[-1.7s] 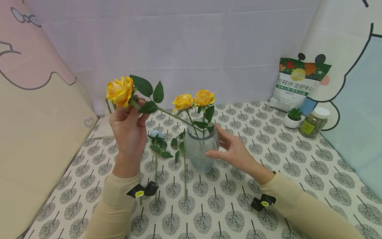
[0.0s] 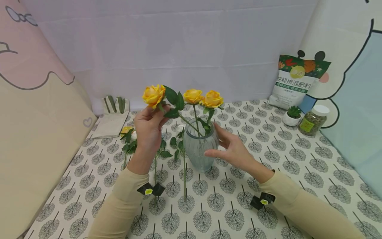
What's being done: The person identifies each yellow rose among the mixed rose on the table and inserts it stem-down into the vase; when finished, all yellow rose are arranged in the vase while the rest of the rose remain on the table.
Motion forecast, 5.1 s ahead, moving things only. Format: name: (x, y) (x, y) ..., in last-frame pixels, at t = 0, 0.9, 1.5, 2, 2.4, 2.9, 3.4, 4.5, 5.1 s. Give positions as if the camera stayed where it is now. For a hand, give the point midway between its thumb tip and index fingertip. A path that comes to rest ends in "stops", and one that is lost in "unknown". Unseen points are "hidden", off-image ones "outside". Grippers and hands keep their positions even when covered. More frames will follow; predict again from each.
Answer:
yellow rose: (155, 96) (165, 98) (177, 104) (180, 104) stops
left hand: (162, 105) (171, 109) (181, 112) (184, 114) (187, 116) (186, 118) (181, 116) (143, 109) (123, 121)

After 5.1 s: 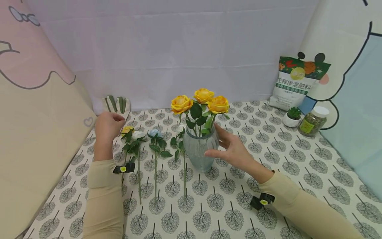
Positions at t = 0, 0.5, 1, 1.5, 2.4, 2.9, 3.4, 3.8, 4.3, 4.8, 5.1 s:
yellow rose: (127, 131) (127, 131) (129, 131) (128, 132) (114, 104) (110, 100) (104, 94) (100, 89) (96, 85) (83, 85) (89, 85)
left hand: (124, 120) (123, 132) (126, 137) (127, 139) (115, 112) unknown

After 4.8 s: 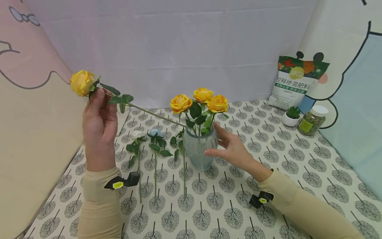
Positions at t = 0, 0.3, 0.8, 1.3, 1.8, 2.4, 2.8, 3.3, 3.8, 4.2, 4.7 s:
yellow rose: (84, 84) (89, 83) (92, 88) (100, 96) (125, 102) (141, 96) (150, 97) (161, 100) (169, 103) (176, 106) (177, 106)
left hand: (100, 90) (106, 91) (111, 92) (117, 96) (134, 104) (150, 99) (159, 101) (169, 104) (176, 108) (181, 111) (182, 110)

